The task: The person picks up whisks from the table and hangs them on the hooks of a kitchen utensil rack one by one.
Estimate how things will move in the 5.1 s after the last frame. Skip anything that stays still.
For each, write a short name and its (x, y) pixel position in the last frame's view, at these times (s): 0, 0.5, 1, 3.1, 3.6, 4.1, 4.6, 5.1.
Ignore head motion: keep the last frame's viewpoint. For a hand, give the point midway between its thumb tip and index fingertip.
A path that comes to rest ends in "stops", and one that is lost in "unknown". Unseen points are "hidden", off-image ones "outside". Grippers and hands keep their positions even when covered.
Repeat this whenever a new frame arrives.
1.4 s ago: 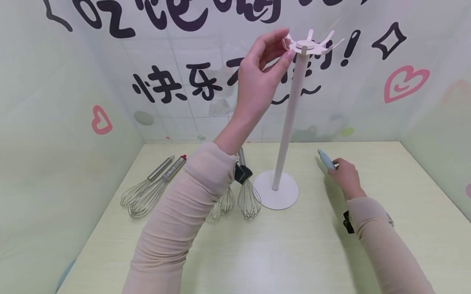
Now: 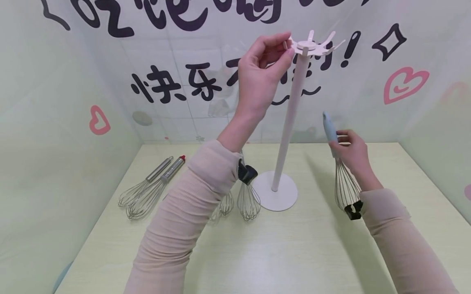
blue-handled whisk: (338, 160) (337, 150) (335, 136) (338, 111) (332, 113) (323, 114) (318, 113) (316, 113)
right hand: (326, 136) (328, 124) (331, 111) (330, 84) (322, 88) (314, 91) stops

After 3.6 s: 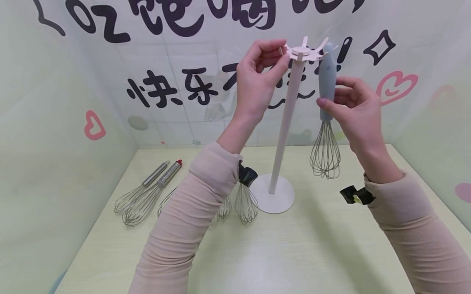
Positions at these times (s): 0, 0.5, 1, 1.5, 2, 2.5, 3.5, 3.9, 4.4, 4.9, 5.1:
blue-handled whisk: (326, 116) (318, 117) (312, 117) stops
left hand: (280, 50) (280, 50) (280, 50) (280, 49) (280, 50) (279, 49) (269, 51) (257, 72) (245, 103) (240, 116) (240, 122)
right hand: (316, 92) (308, 95) (304, 95) (305, 94) (309, 90) (314, 88) (326, 73) (328, 64) (323, 55) (317, 56) (317, 55)

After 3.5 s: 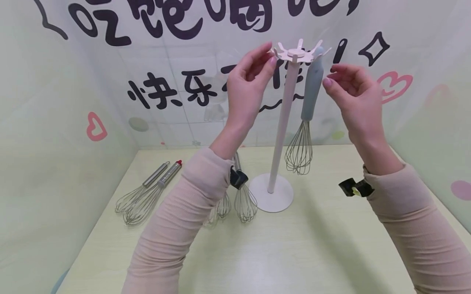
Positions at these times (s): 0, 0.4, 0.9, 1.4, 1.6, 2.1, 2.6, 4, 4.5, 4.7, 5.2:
steel whisk with hanging loop: (243, 189) (243, 189) (243, 189) (243, 189) (243, 189) (243, 189) (243, 189) (243, 189) (245, 179) stops
left hand: (266, 53) (254, 73) (243, 103) (238, 117) (239, 122) (242, 139) (239, 148) (237, 162) (234, 165) stops
right hand: (321, 74) (322, 65) (317, 57) (311, 57) (312, 57) (311, 56) (312, 57) stops

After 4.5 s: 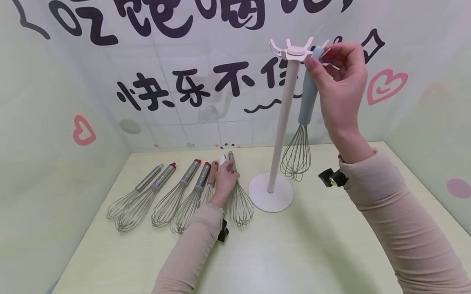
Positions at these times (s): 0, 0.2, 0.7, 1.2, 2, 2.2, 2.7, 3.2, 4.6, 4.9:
steel whisk with hanging loop: (238, 187) (238, 187) (238, 187) (237, 183) (240, 174) (241, 171) (242, 162) (239, 151) (236, 126) (239, 124)
left hand: (229, 167) (229, 168) (231, 169) (230, 168) (234, 158) (236, 155) (237, 145) (234, 136) (231, 116) (233, 114)
right hand: (310, 55) (310, 55) (310, 56) (311, 56) (309, 54) (317, 51) (317, 46) (314, 47) (300, 52) (298, 52)

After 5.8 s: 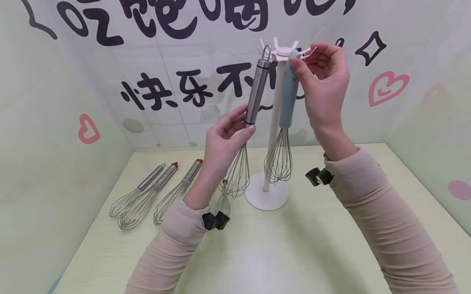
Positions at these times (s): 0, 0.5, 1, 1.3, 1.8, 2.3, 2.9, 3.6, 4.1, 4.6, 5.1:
steel whisk with hanging loop: (249, 124) (248, 124) (251, 125) (254, 128) (256, 130) (260, 128) (264, 128) (268, 127) stops
left hand: (244, 117) (243, 116) (245, 118) (248, 120) (251, 122) (255, 122) unknown

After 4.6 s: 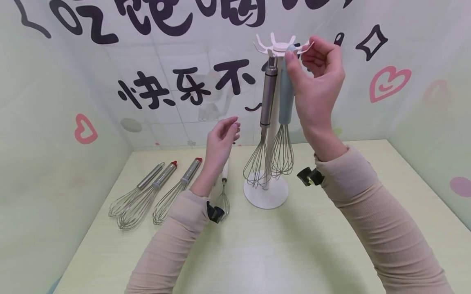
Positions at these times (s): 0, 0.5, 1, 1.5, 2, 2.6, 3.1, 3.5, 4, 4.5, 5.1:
left hand: (230, 122) (223, 128) (223, 139) (222, 147) (222, 152) (222, 161) (221, 164) (221, 164) (220, 167) stops

